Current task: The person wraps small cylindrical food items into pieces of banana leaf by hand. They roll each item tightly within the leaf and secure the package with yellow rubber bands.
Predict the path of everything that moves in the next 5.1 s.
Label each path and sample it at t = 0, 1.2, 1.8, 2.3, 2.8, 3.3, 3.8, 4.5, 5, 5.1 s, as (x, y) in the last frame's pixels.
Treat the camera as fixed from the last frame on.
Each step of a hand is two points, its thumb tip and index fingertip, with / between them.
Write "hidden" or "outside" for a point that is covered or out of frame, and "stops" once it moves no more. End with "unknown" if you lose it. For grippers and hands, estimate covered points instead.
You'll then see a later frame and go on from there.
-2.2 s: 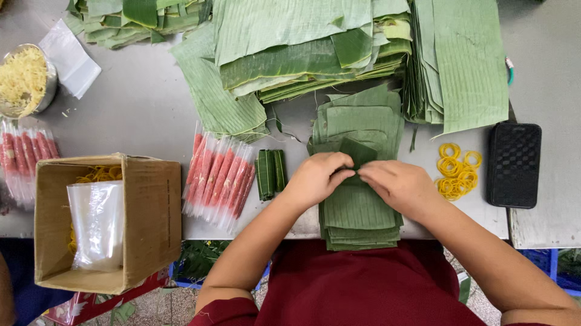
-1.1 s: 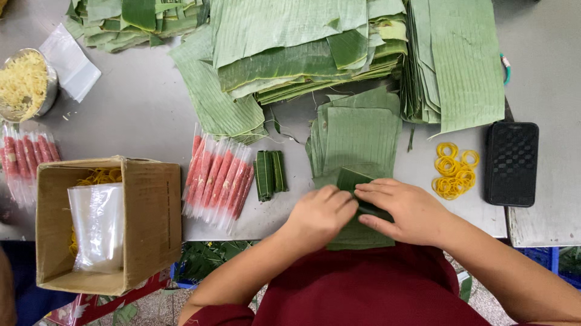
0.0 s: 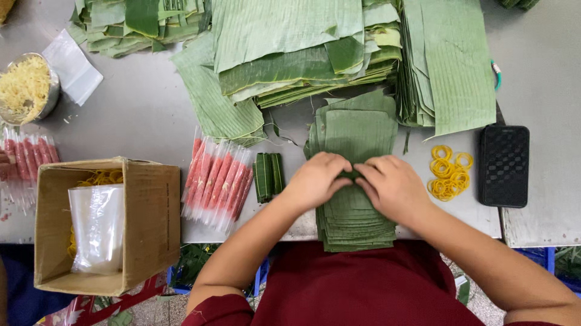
banana leaf roll: (352, 175) (344, 180) (344, 188) (363, 195) (368, 214) (364, 190) (384, 210) (354, 195) (352, 217) (371, 222)
yellow rubber band: hidden hidden hidden hidden hidden hidden hidden (468, 173) (376, 193) (380, 189)
left hand: (349, 181)/(347, 167) (349, 183)/(349, 162) (350, 202)/(354, 184) (357, 234)/(354, 158) (353, 210)/(374, 179) (361, 216)/(358, 170) (373, 229)/(384, 183) (358, 230)/(347, 162) (353, 262)/(364, 179) (366, 249)/(363, 187)
right hand: (360, 182)/(359, 167) (364, 182)/(372, 140) (352, 231)/(340, 194) (374, 229)/(365, 187) (359, 217)/(355, 201) (375, 205)/(371, 178) (392, 188)/(382, 183) (459, 165)/(463, 163) (386, 186)/(375, 186) (377, 199)/(371, 199)

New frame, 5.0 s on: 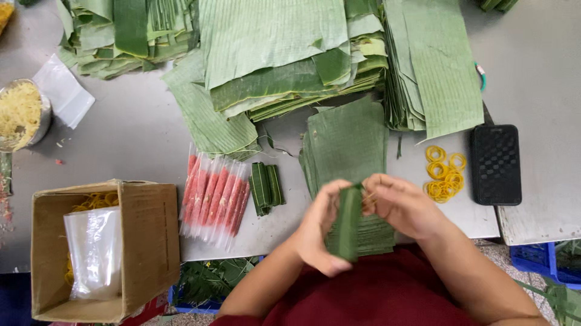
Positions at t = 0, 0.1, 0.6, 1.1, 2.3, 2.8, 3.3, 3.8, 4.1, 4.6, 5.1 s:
banana leaf roll: (346, 224) (365, 226) (338, 196) (341, 219) (310, 221) (243, 202) (246, 203) stops
yellow rubber band: (369, 197) (372, 193) (335, 195) (366, 190) (310, 221) hidden hidden hidden hidden hidden hidden
large pale banana leaf: (274, 34) (274, 34) (274, 34) (274, 34) (274, 34) outside outside (332, 29) (287, 62) (285, 68) (316, 74)
left hand: (349, 268)/(356, 184) (362, 252)/(354, 192) (345, 233)/(345, 169) (366, 230)/(323, 206) (327, 254)/(308, 185) (257, 226)/(239, 192) (289, 177)/(273, 150) (280, 130)/(283, 121) (300, 136)/(300, 121) (301, 145)/(305, 132) (281, 119)/(286, 111)
right hand: (378, 189)/(366, 190) (369, 202)/(363, 202) (346, 232)/(353, 226) (365, 199)/(357, 164) (358, 178)/(350, 187) (290, 64)/(292, 15) outside (370, 148)/(347, 165) (362, 146)/(352, 132) (354, 132)/(357, 104) (371, 131)/(365, 140)

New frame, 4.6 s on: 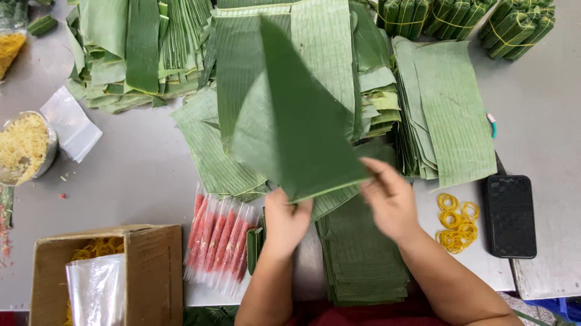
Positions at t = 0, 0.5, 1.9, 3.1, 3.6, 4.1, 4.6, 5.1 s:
large pale banana leaf: (295, 127) (325, 131) (191, 149) (184, 126) stops
large dark banana leaf: (241, 63) (241, 63) (241, 63) (241, 63) (251, 95) (246, 116) (288, 83) (260, 122)
long pale banana leaf strip: (322, 45) (322, 45) (322, 45) (322, 45) (316, 49) (319, 136) (315, 105) (351, 82)
torn banana leaf wrapper: hidden hidden hidden (230, 182) (224, 179) (259, 190) (266, 181) (251, 175)
left hand: (307, 192)/(311, 180) (288, 166)/(293, 155) (187, 157)/(153, 144) (271, 188)/(265, 165) (270, 184)/(267, 165) (291, 179)/(304, 172) (263, 169)/(270, 156) (271, 179)/(282, 156)
right hand: (361, 185)/(363, 156) (377, 183)/(372, 190) (507, 197)/(511, 208) (464, 223)/(465, 203) (313, 116)/(306, 72) (317, 116)/(316, 87) (351, 46)/(358, 40) (346, 162)/(348, 143)

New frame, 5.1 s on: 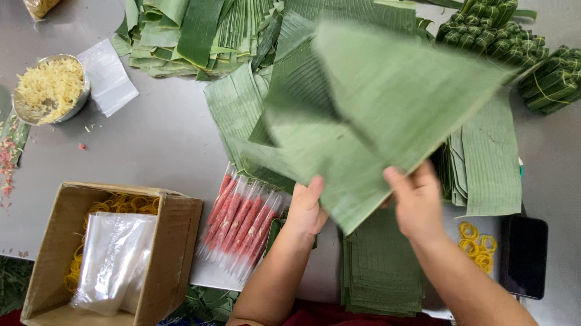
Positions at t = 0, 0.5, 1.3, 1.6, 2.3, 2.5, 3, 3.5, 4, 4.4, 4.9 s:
long pale banana leaf strip: (409, 95) (509, 82) (403, 65) stops
torn banana leaf wrapper: (290, 163) (231, 167) (331, 143) (324, 154) (348, 159) (372, 177) (377, 239) (394, 290) (418, 224) (378, 236) (382, 238)
left hand: (313, 171)/(323, 152) (243, 172)/(241, 155) (347, 193)/(351, 183) (337, 190)/(342, 186) (366, 203)/(376, 200) (372, 216)/(377, 216) (369, 207)/(393, 205) (402, 298)/(392, 288) (375, 319)/(383, 274) (228, 214)/(217, 206) (319, 258)/(316, 249)
right hand: (390, 170)/(394, 152) (454, 138)/(435, 143) (365, 193)/(357, 180) (394, 185)/(386, 211) (368, 204)/(371, 164) (380, 189)/(376, 176) (396, 278)/(373, 248) (413, 269)/(419, 268) (428, 270)/(423, 261) (372, 277)/(361, 258) (374, 281)/(371, 249)

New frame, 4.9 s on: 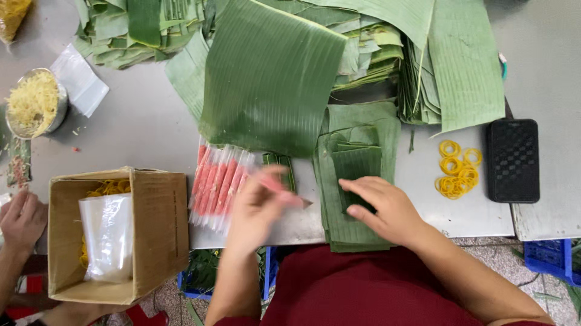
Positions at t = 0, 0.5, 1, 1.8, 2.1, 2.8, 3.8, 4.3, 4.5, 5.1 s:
torn banana leaf wrapper: (356, 172) (357, 167) (351, 163) (354, 172) (354, 163) (353, 186) (352, 194) (354, 180) (352, 180) (347, 166)
pink sausage in plastic sleeve: (280, 190) (348, 186) (355, 187) hidden hidden hidden hidden hidden hidden hidden
left hand: (286, 199)/(281, 190) (325, 177)/(338, 178) (345, 192)/(337, 191) (352, 202)/(353, 183) (352, 178)/(350, 168) (345, 204)/(346, 197) (349, 208)/(344, 195) (350, 193)/(350, 180) (346, 193)/(351, 176) (344, 175)/(345, 157)
right hand: (349, 212)/(343, 184) (375, 191)/(375, 198) (368, 190)/(375, 185) (366, 201)/(361, 179) (365, 183)/(362, 169) (365, 210)/(361, 191) (364, 208)/(364, 190) (359, 198)/(358, 180) (357, 195)/(358, 176) (355, 178)/(352, 160)

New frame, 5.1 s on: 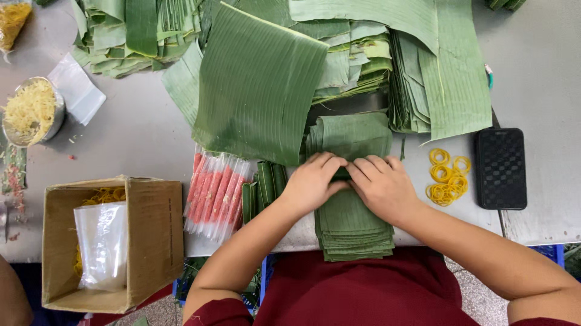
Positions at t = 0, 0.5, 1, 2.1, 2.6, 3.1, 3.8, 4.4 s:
torn banana leaf wrapper: (343, 172) (343, 161) (349, 188) (370, 220) (371, 214) (380, 218) (363, 212) (342, 208)
yellow rubber band: hidden hidden hidden hidden hidden hidden (441, 154) (368, 199)
left hand: (341, 182)/(341, 164) (341, 175)/(336, 149) (359, 194)/(357, 175) (357, 219)/(377, 188) (365, 220)/(369, 187) (369, 235)/(379, 194) (371, 245)/(361, 176) (339, 245)/(361, 176)
right hand: (352, 185)/(348, 167) (356, 174)/(347, 151) (362, 203)/(357, 170) (359, 225)/(355, 206) (369, 214)/(365, 192) (385, 204)/(374, 202) (439, 158)/(443, 156) (380, 192)/(373, 194)

